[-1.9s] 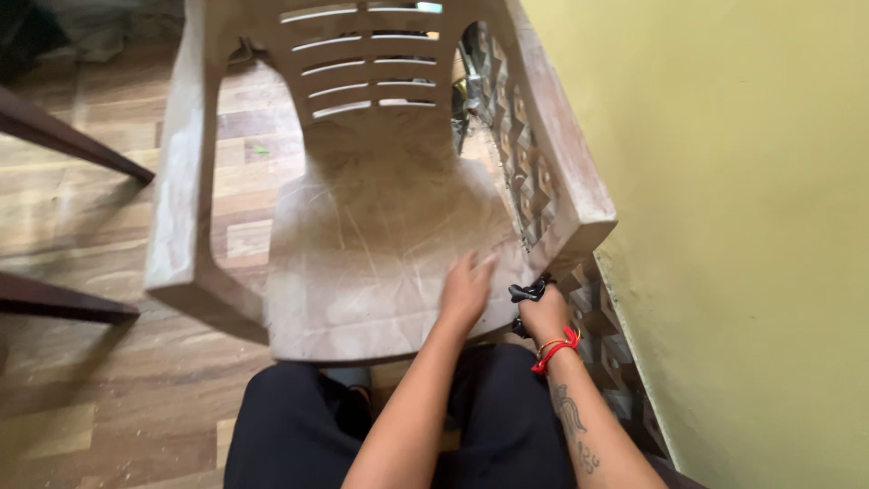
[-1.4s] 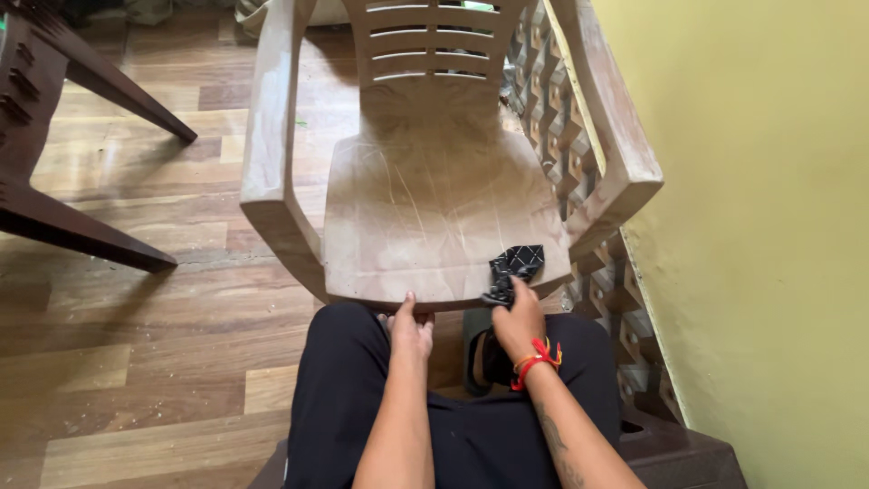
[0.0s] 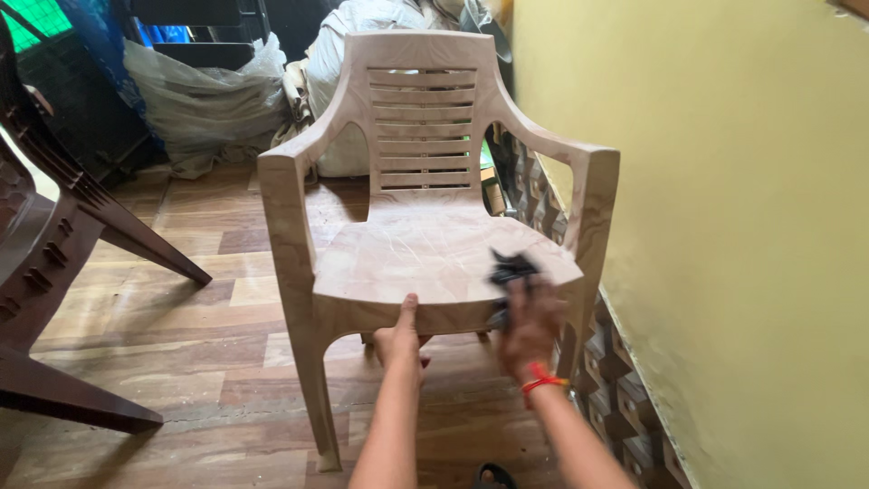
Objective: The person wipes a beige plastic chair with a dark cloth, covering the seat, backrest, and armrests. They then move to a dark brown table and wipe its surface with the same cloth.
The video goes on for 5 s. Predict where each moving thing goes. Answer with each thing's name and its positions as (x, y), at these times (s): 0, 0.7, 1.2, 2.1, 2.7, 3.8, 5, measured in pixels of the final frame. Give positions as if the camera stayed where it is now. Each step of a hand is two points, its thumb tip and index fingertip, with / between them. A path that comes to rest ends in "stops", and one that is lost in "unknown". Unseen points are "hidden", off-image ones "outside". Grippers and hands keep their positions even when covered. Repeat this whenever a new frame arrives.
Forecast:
beige plastic chair: (432, 224) (423, 219) (418, 228) (419, 225) (416, 228) (406, 234) (396, 225)
dark checked cloth: (512, 276) (458, 280) (386, 290) (408, 289) (357, 287) (268, 188) (312, 245)
left hand: (414, 291)/(418, 323) (367, 326)/(402, 320) (371, 330)/(407, 316) (427, 322)/(426, 293) (382, 340)/(386, 306) (279, 204)/(261, 178) (299, 255)/(312, 242)
right hand: (505, 316)/(518, 279) (452, 326)/(457, 286) (397, 344)/(380, 311) (467, 338)/(465, 293) (474, 333)/(467, 289) (351, 340)/(329, 292) (358, 307)/(338, 256)

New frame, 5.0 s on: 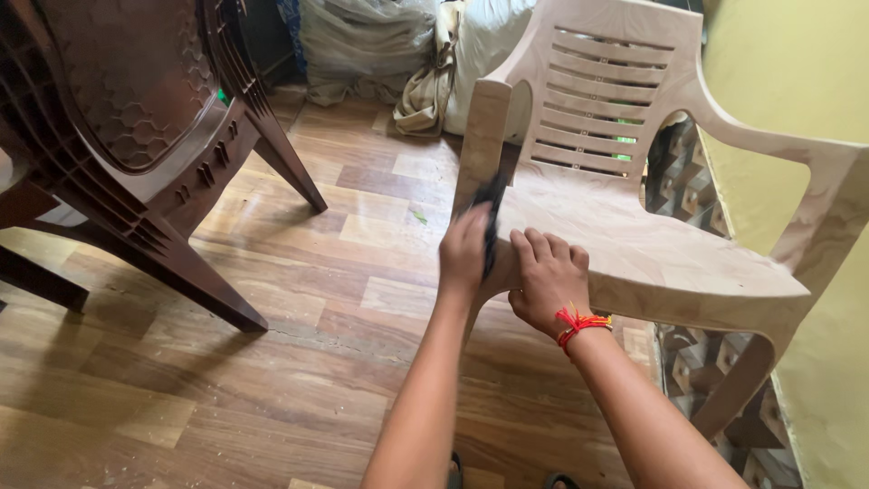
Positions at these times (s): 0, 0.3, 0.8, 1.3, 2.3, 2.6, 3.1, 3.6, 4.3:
beige plastic chair: (591, 215) (583, 211) (597, 220) (591, 217) (589, 223) (607, 226) (615, 223) (622, 216) (623, 218)
dark checked cloth: (489, 215) (458, 301) (486, 223) (451, 381) (449, 415) (477, 297) (524, 241) (486, 262) (773, 362)
left hand: (476, 221)/(486, 211) (458, 315)/(459, 310) (483, 247)/(483, 243) (450, 353)/(448, 364) (442, 386)/(442, 385) (472, 285)/(473, 288) (530, 235)/(512, 228) (659, 341)/(661, 269) (640, 297)/(660, 269)
right hand: (521, 290)/(517, 232) (520, 291)/(517, 232) (520, 286)/(522, 230) (518, 279)/(526, 230) (515, 283)/(521, 237) (506, 309)/(527, 234) (513, 327)/(527, 243) (505, 285)/(516, 263) (781, 383)/(822, 380)

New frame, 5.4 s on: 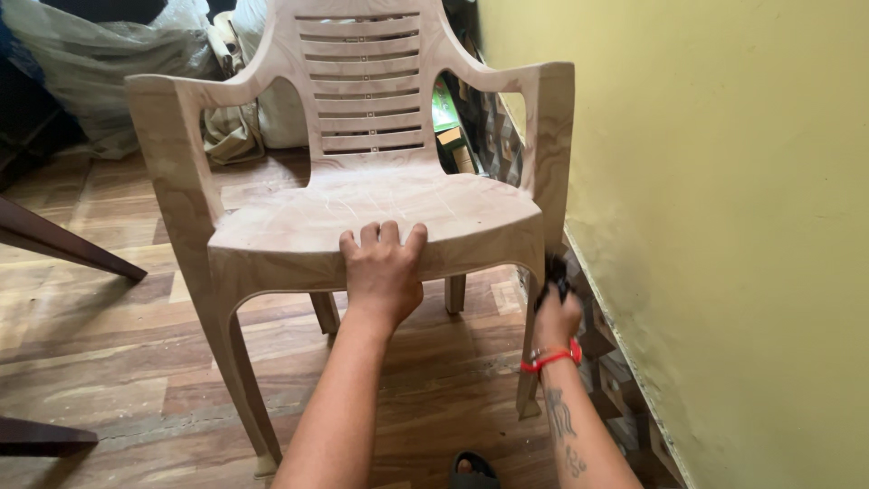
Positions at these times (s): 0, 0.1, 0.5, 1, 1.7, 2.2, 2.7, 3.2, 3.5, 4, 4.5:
beige plastic chair: (377, 187) (374, 185) (379, 191) (380, 185) (392, 198) (395, 202) (398, 201) (399, 202) (409, 203) (391, 223) (363, 302)
dark checked cloth: (555, 276) (552, 298) (543, 182) (555, 254) (548, 314) (551, 261) (540, 366) (553, 292) (531, 392) (566, 257) (573, 475)
left hand: (399, 267)/(417, 230) (400, 264)/(418, 227) (403, 266)/(419, 230) (402, 262)/(416, 223) (399, 259)/(418, 231) (409, 257)/(421, 229) (414, 254)/(425, 225) (419, 253)/(427, 226) (423, 259)/(432, 233) (423, 339)/(438, 300) outside/(436, 461)
right hand: (551, 285)/(548, 292) (549, 299)/(543, 304) (546, 200)/(548, 190) (558, 256)/(540, 261) (549, 314)/(544, 333) (557, 270)/(550, 277) (551, 331)/(545, 330) (555, 302)/(552, 317) (548, 349)/(540, 355) (532, 276)/(547, 259) (591, 444)/(588, 422)

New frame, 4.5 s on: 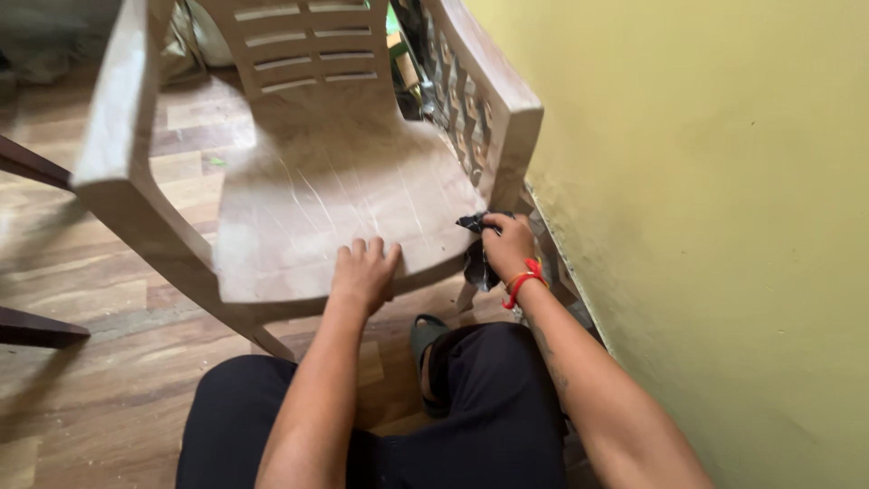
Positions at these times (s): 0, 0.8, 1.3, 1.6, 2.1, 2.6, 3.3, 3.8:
beige plastic chair: (337, 147) (322, 200) (301, 196) (292, 198) (269, 121) outside outside outside
dark checked cloth: (479, 249) (416, 252) (420, 261) (403, 229) (323, 44) outside outside outside
left hand: (386, 294)/(395, 249) (276, 345)/(255, 317) (236, 346)/(218, 315) (211, 347)/(184, 316) (184, 66)/(165, 50) outside outside outside
right hand: (488, 228)/(487, 217) (426, 219)/(428, 203) (427, 219)/(426, 197) (408, 187)/(410, 169) (356, 1)/outside outside outside outside

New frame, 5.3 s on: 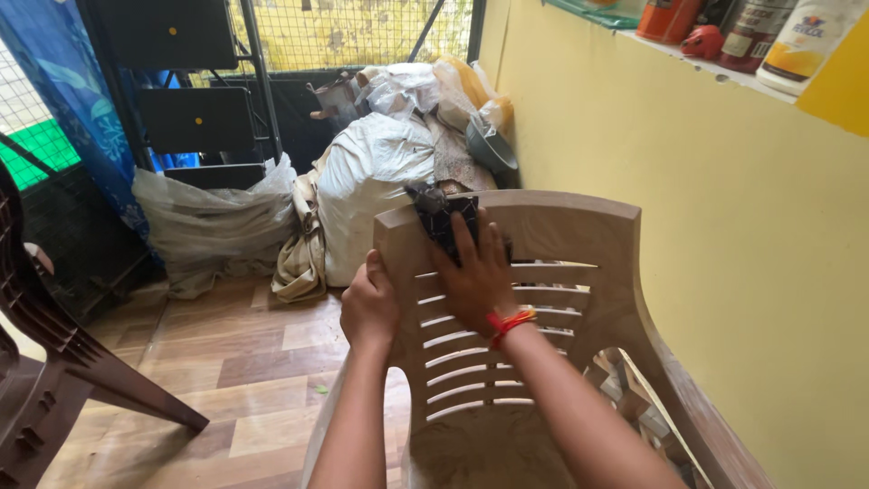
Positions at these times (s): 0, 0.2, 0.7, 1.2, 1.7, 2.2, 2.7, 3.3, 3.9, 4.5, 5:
beige plastic chair: (509, 437) (497, 439) (494, 447) (500, 449) (486, 444) (489, 449) (493, 455) (490, 450) (491, 439) stops
dark checked cloth: (448, 221) (601, 208) (432, 264) (425, 271) (563, 288) (566, 298) (458, 320) (450, 350) (444, 363) (432, 375) (494, 377)
left hand: (374, 251)/(386, 268) (374, 255)/(383, 272) (376, 262)/(383, 278) (377, 263)/(386, 280) (378, 268)/(373, 279) (382, 273)/(375, 281) (383, 277)/(371, 277) (404, 285)/(357, 263) (420, 304)/(374, 269) (427, 309)/(376, 269) (428, 308)/(381, 266)
right hand: (449, 268)/(439, 241) (580, 246)/(583, 216) (449, 316)/(439, 297) (406, 346)/(410, 307) (527, 325)/(544, 300) (554, 335)/(558, 312) (485, 362)/(477, 338) (467, 368)/(462, 344) (491, 380)/(495, 365) (486, 387)/(494, 377) (453, 392)/(464, 389)

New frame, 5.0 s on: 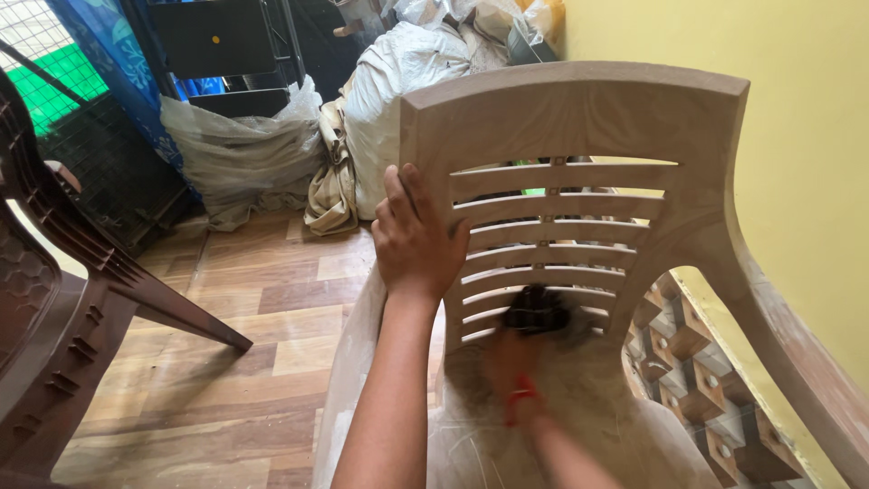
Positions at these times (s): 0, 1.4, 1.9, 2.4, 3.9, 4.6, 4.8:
beige plastic chair: (540, 374) (540, 378) (538, 374) (540, 375) (553, 370) (613, 422) (615, 418)
dark checked cloth: (540, 314) (556, 278) (650, 229) (599, 345) (592, 327) outside outside
left hand: (466, 224)/(407, 166) (455, 223)/(399, 168) (453, 225)/(398, 171) (456, 226)/(401, 170) (418, 320)/(392, 251) outside outside
right hand: (493, 328)/(505, 326) (557, 313)/(547, 296) (610, 261)/(629, 233) (552, 353)/(568, 352) (607, 381)/(602, 361) outside outside

